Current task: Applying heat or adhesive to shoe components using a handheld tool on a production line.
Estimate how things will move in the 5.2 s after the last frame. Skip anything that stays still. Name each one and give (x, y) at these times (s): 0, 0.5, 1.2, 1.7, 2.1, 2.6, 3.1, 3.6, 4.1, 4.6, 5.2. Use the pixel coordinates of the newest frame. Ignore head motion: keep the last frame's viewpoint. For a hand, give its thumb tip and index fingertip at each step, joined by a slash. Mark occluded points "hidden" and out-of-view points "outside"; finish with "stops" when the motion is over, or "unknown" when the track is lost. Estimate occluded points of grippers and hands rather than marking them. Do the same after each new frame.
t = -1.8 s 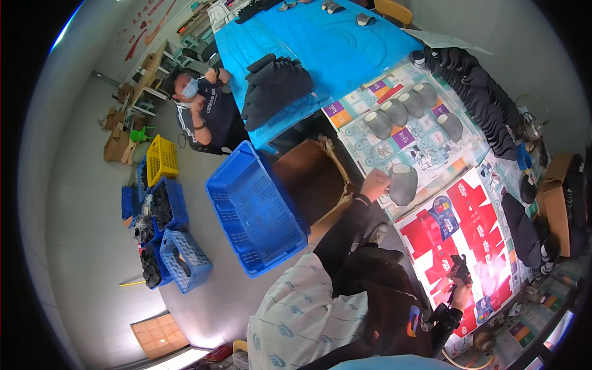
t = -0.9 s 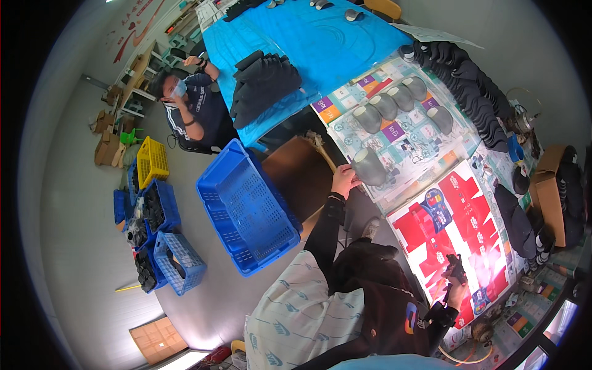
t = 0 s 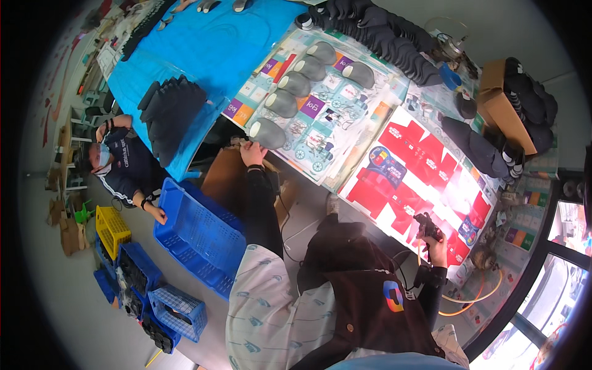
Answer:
black spray gun with hoses: (426, 228) (428, 231) (430, 231) (429, 259) (436, 267) (440, 264) (441, 277) (439, 266) (437, 270) (441, 281) (452, 265)
gray shoe toe piece with white tip: hidden hidden hidden hidden hidden hidden hidden hidden hidden (478, 111) (422, 141)
left hand: (257, 141)/(252, 141) (256, 130)/(251, 128) (217, 180)/(196, 181) (300, 183)/(288, 192) (462, 185)/(469, 153) (284, 221)/(285, 225) (432, 172)/(425, 183) (238, 237)/(214, 227) (419, 189)/(414, 218) (452, 142)/(463, 112) (410, 126)/(413, 126)
right hand: (426, 237)/(423, 230) (426, 240)/(424, 231) (425, 240)/(423, 231) (423, 267)/(425, 258) (432, 276)/(435, 268) (435, 274)/(434, 267) (435, 286)/(438, 279) (435, 277)/(434, 269) (431, 280)/(433, 268) (435, 284)/(438, 277) (446, 271)/(450, 264)

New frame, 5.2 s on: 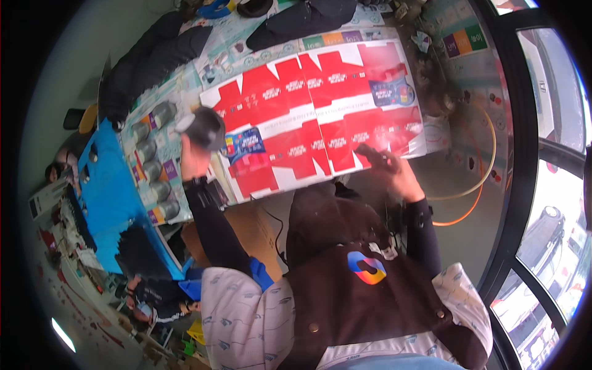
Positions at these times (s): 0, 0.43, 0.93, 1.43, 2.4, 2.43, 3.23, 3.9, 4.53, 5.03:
black spray gun with hoses: (377, 158) (355, 171) (321, 173) (300, 168) (304, 159) (302, 159) (308, 165) (308, 168) (314, 163) (312, 156)
gray shoe toe piece with white tip: (203, 128) (275, 212) (286, 154) (282, 157) (284, 157) (283, 157) (286, 156) (282, 158) (286, 157) (286, 162)
left hand: (182, 137)/(194, 122) (266, 210)/(269, 201) (282, 151)/(276, 154) (272, 156)/(270, 154) (276, 157)/(274, 154) (276, 157)/(274, 153) (278, 155)/(274, 151) (275, 157)/(274, 155) (284, 154)/(280, 153) (288, 154)/(282, 154)
right hand: (374, 172)/(375, 160) (359, 183)/(360, 174) (325, 184)/(326, 176) (305, 176)/(302, 165) (304, 163)/(306, 160) (302, 163)/(304, 160) (310, 169)/(310, 167) (308, 174)/(310, 172) (320, 167)/(321, 167) (320, 165)/(309, 159)

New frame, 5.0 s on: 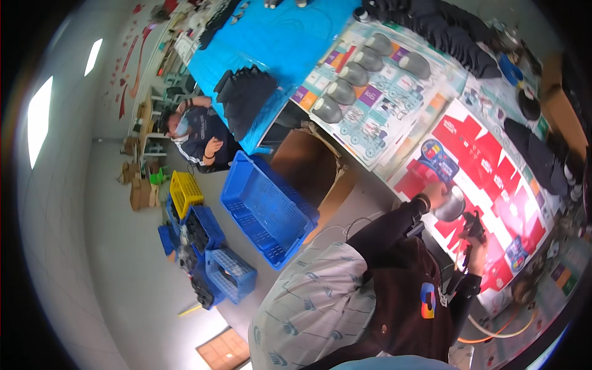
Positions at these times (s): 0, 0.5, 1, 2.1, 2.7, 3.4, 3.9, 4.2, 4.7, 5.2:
black spray gun with hoses: (473, 227) (470, 221) (470, 223) (470, 238) (463, 234) (467, 220) (471, 213) (468, 212) (461, 215) (462, 227)
left hand: (448, 197)/(444, 192) (449, 191)/(445, 188) (447, 190)/(444, 189) (390, 188)/(388, 189) (350, 318)/(343, 308) (432, 189)/(434, 186) (432, 189)/(433, 187) (429, 186)/(432, 185) (428, 183)/(432, 183) (437, 188)/(435, 187)
right hand: (470, 237)/(469, 225) (467, 230)/(466, 222) (467, 232)/(465, 224) (463, 249)/(463, 238) (460, 244)/(459, 236) (461, 230)/(459, 226) (466, 220)/(464, 218) (464, 220)/(462, 218) (458, 225)/(458, 216) (462, 233)/(461, 229)

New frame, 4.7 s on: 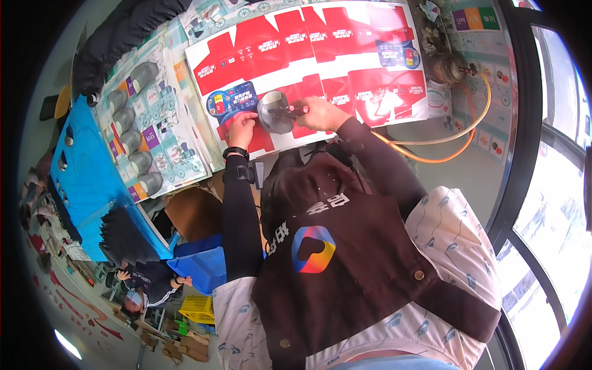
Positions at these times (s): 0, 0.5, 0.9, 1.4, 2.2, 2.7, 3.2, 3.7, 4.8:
black spray gun with hoses: (291, 111) (305, 116) (325, 101) (335, 100) (323, 98) (325, 103) (331, 112) (333, 105) hidden
gray shoe toe piece with white tip: (275, 112) (280, 109) (289, 109) (227, 148) (177, 180) (160, 140) (151, 106) (150, 100) (150, 100)
left hand: (252, 121)/(256, 116) (262, 114)/(261, 114) (279, 110)/(275, 108) (225, 143)/(229, 146) (183, 181)/(186, 178) (167, 149)/(169, 144) (160, 115)/(160, 114) (195, 137)/(197, 135) (415, 356)/(456, 340)
right hand: (299, 121)/(293, 113) (309, 121)/(308, 118) (329, 109)/(320, 98) (343, 107)/(336, 104) (333, 109)/(324, 105) (330, 116)/(324, 107) (336, 127)/(327, 115) (340, 118)/(333, 107) (365, 105)/(353, 97)

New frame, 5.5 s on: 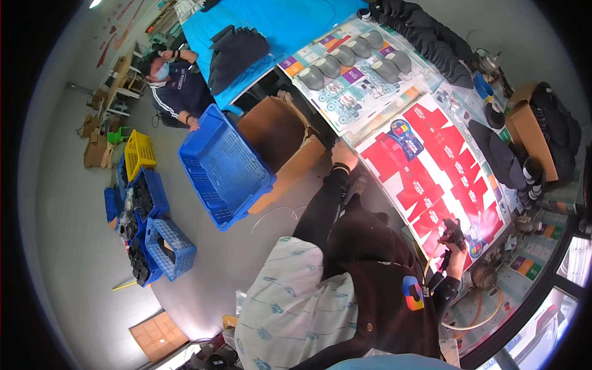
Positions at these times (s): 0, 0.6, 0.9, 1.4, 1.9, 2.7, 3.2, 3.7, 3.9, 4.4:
black spray gun with hoses: (451, 234) (455, 219) (463, 226) (461, 216) (463, 234) (454, 253) (457, 246) (451, 225) (452, 208) (445, 172)
red and white printed sheet: (437, 178) (439, 174) (445, 164) (435, 170) (442, 183) stops
left hand: (354, 151)/(346, 142) (354, 144)/(350, 145) (383, 148)/(382, 146) (381, 149)/(379, 142) (362, 128)/(352, 118) (419, 177)/(417, 178) (387, 174)/(377, 184) (374, 159)/(358, 176) (217, 184)/(229, 221) outside
right hand: (449, 242)/(449, 233) (448, 227)/(448, 218) (459, 235)/(458, 227) (458, 226)/(457, 219) (455, 237)/(458, 231) (448, 261)/(451, 252) (452, 253)/(452, 247) (444, 232)/(445, 226) (442, 208)/(441, 202) (437, 174)/(434, 172)

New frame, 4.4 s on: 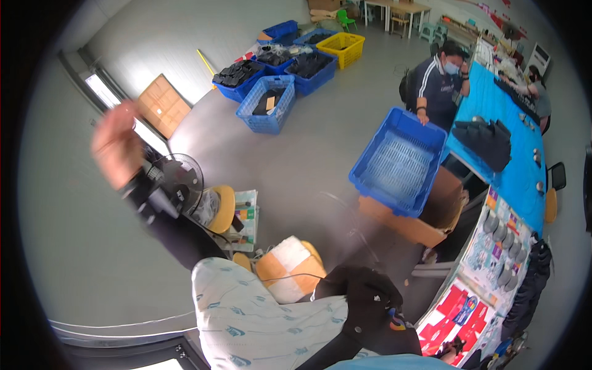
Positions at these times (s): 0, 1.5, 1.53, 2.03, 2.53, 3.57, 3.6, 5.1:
black spray gun with hoses: (452, 348) outside outside outside outside (441, 350) (440, 349) (445, 335)
gray shoe toe piece with white tip: (490, 362) (490, 362) (490, 362) (490, 362) (485, 358) (441, 315) stops
left hand: (113, 111)/(126, 107) (538, 299)/(524, 300) (534, 292)/(524, 289) (462, 369)/outside (480, 364)/(492, 361) (449, 314)/(450, 308) stops
right hand: (449, 344)/(449, 341) outside outside outside outside (438, 349)/(436, 350) (438, 348)/(436, 350) (443, 336)/(443, 336)

